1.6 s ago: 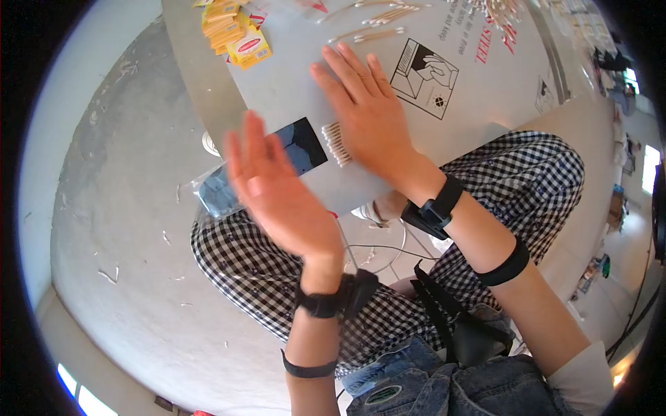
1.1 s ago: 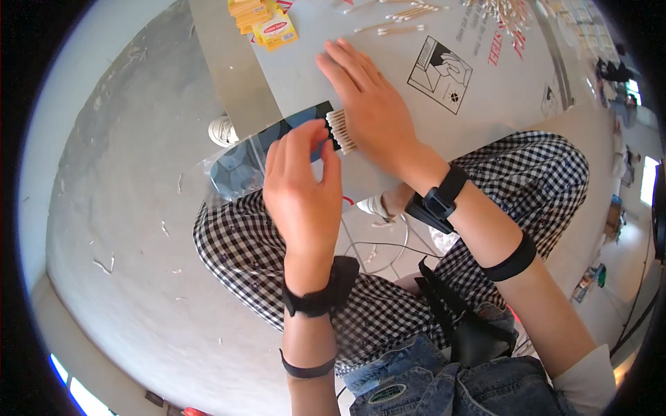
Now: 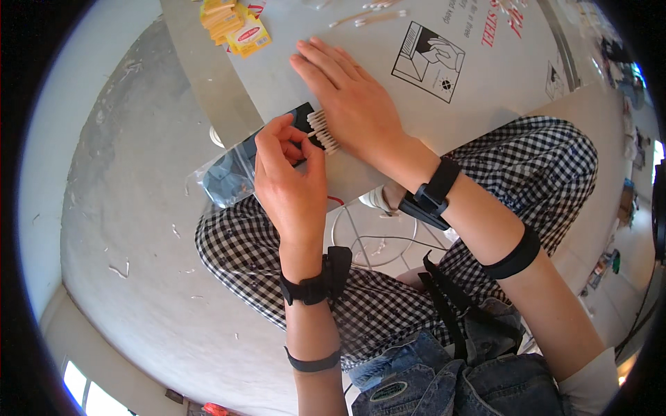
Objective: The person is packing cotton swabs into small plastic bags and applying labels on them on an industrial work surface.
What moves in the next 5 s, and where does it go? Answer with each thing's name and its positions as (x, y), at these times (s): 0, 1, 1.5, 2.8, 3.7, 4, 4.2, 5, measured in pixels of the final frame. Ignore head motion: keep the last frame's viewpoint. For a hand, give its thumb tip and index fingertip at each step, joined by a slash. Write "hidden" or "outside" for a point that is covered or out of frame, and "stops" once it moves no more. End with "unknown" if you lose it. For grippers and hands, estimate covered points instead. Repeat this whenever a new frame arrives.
single cotton swab: (316, 132) (419, 349) (458, 375) (456, 338) (456, 337) (462, 329) (461, 332) (459, 337)
left hand: (305, 142)/(288, 119) (387, 341)/(363, 364) (446, 370)/(419, 384) (438, 342)/(413, 321) (447, 341)/(447, 332) (440, 328)/(444, 322) (440, 332)/(442, 325) (441, 332)/(451, 330)
right hand: (317, 92)/(302, 61) (445, 347)/(420, 325) (461, 374)/(449, 371) (461, 341)/(448, 336) (461, 337)/(450, 335) (471, 335)/(455, 342) stops

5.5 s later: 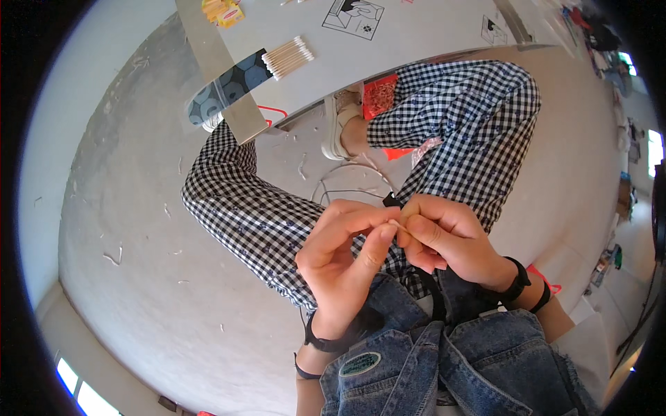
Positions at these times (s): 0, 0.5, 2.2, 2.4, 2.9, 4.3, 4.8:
single cotton swab: (404, 230) (405, 231) (344, 128) (323, 99) (376, 82) (282, 51) (281, 56)
left hand: (389, 229)/(387, 205) (378, 222)/(391, 214) (315, 184)/(315, 182) (316, 176)/(315, 170) (312, 141)/(308, 138) (306, 142)/(295, 145) (223, 96)/(227, 81)
right hand: (411, 216)/(402, 242) (410, 218)/(402, 246) (349, 126)/(339, 119) (328, 98)/(327, 95) (380, 82)/(383, 80) (303, 41)/(296, 40) (288, 44)/(291, 40)

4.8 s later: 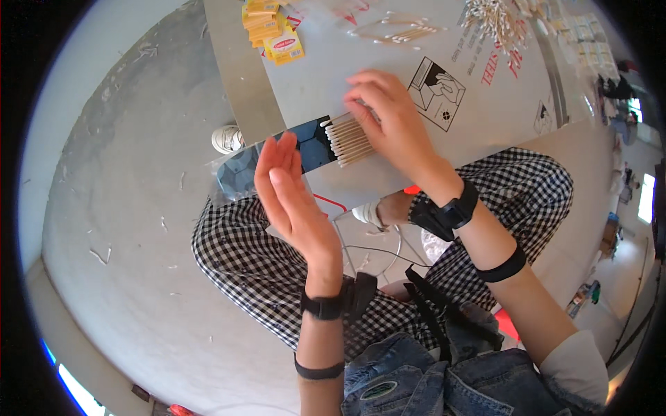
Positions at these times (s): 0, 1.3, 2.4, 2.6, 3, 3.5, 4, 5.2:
aligned row of cotton swabs: (351, 140) (318, 145) (318, 137) (316, 142) (317, 145) (317, 150) (312, 148) hidden
small clear plastic bag: (234, 176) (234, 176) (280, 155) (279, 157) (286, 159) (286, 162) (286, 164) (281, 151)
left hand: (270, 172)/(270, 141) (243, 207)/(247, 165) (273, 135)/(262, 134) (296, 159)/(274, 128) (299, 174)/(289, 128) (303, 173)/(291, 130) (304, 172)/(292, 130) (297, 155)/(288, 131)
right hand: (352, 104)/(357, 100) (320, 116)/(307, 84) (322, 106)/(309, 77) (323, 111)/(301, 84) (316, 121)/(297, 95) (318, 126)/(295, 100) (308, 119)/(291, 94) (298, 127)/(287, 93)

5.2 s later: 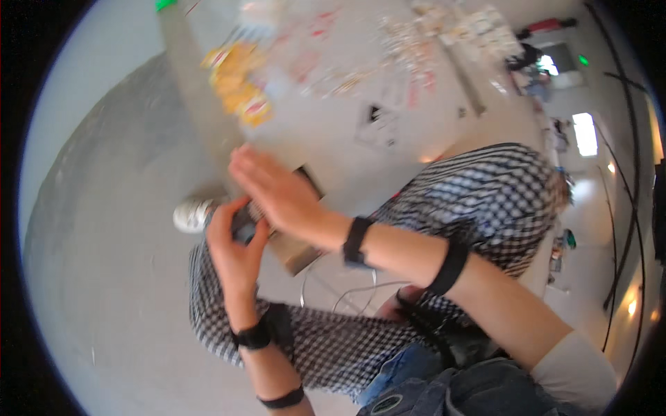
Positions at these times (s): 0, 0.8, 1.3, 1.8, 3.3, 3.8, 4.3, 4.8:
yellow paper label: (253, 107) (253, 107) (253, 107) (253, 107) (265, 190) (272, 210) (259, 218) (255, 222)
left hand: (259, 222)/(246, 201) (264, 237)/(247, 200) (267, 232)/(249, 197) (233, 205)/(230, 223) (228, 211)/(228, 216) (236, 219)/(234, 225) (224, 217)/(228, 224) (233, 223)/(233, 226)
right hand: (254, 194)/(238, 163) (253, 188)/(239, 160) (256, 188)/(234, 163) (299, 163)/(278, 144) (273, 177)/(281, 176) (281, 204)/(294, 201) (268, 210)/(281, 210) (273, 215)/(282, 208)

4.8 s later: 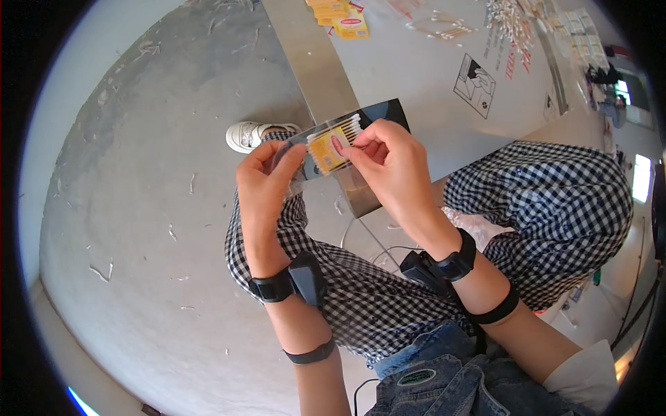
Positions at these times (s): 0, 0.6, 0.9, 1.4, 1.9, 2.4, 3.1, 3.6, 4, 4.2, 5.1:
aligned row of cotton swabs: (334, 144) (307, 164) stops
small clear plastic bag: (306, 159) (279, 178) stops
yellow paper label: (331, 149) (304, 162) stops
small bunch of loose cotton swabs: (447, 26) (447, 26) (443, 24) (439, 53) (427, 65) (435, 73) (448, 60) (454, 53) stops
small handful of cotton swabs: hidden hidden hidden hidden hidden hidden hidden (470, 13) (419, 55) (419, 55) (424, 49)
left hand: (299, 147)/(297, 151) (377, 88)/(385, 63) (369, 48)/(370, 25) (392, 71)/(399, 52) (410, 111)/(416, 88) (453, 129)/(420, 79) (451, 95)/(412, 41) (422, 107)/(405, 52) (440, 118)/(414, 61) (432, 100)/(406, 42) (446, 102)/(408, 58)
right hand: (349, 147)/(361, 142) (636, 158)/(641, 147) (467, 49)/(458, 25) (456, 64)/(455, 56) (445, 78)/(445, 67) (453, 120)/(449, 69) (485, 74)/(484, 50) (481, 23)/(475, 14) (430, 56)/(425, 44) (454, 44)/(449, 26) (427, 44)/(424, 41)

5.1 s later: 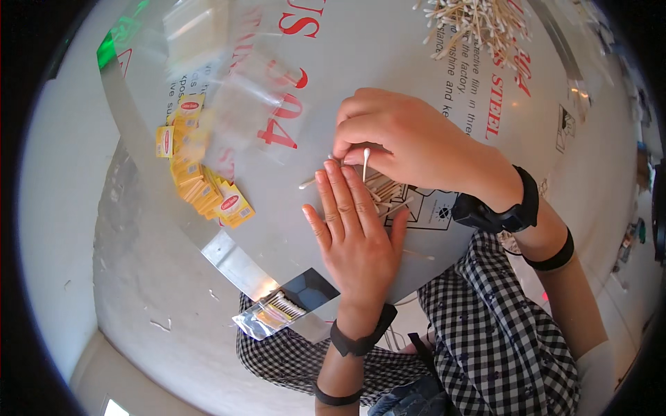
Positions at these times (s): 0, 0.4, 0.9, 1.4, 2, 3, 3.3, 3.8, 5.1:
small bunch of loose cotton swabs: (381, 191) (381, 191) (381, 191) (365, 204) (373, 210) (372, 201) (370, 195) (374, 220) (383, 189)
small handful of cotton swabs: (349, 166) (341, 181) (341, 181) (334, 179) (330, 181) (365, 170) (363, 172) (369, 195) (374, 168)
left hand: (404, 204)/(342, 168) (356, 261)/(301, 243) (399, 261)/(401, 254) (345, 216)/(328, 205) (314, 215)/(297, 211) (333, 200)/(327, 181) (334, 197)/(335, 182) (326, 187)/(294, 138) (376, 220)/(352, 175)
right hand: (353, 151)/(347, 149) (479, 264)/(477, 262) (417, 229)/(414, 212) (377, 174)/(381, 168) (370, 166)/(369, 158) (393, 243)/(391, 225) (391, 259)/(385, 230) (377, 333)/(348, 307) (436, 140)/(425, 136)

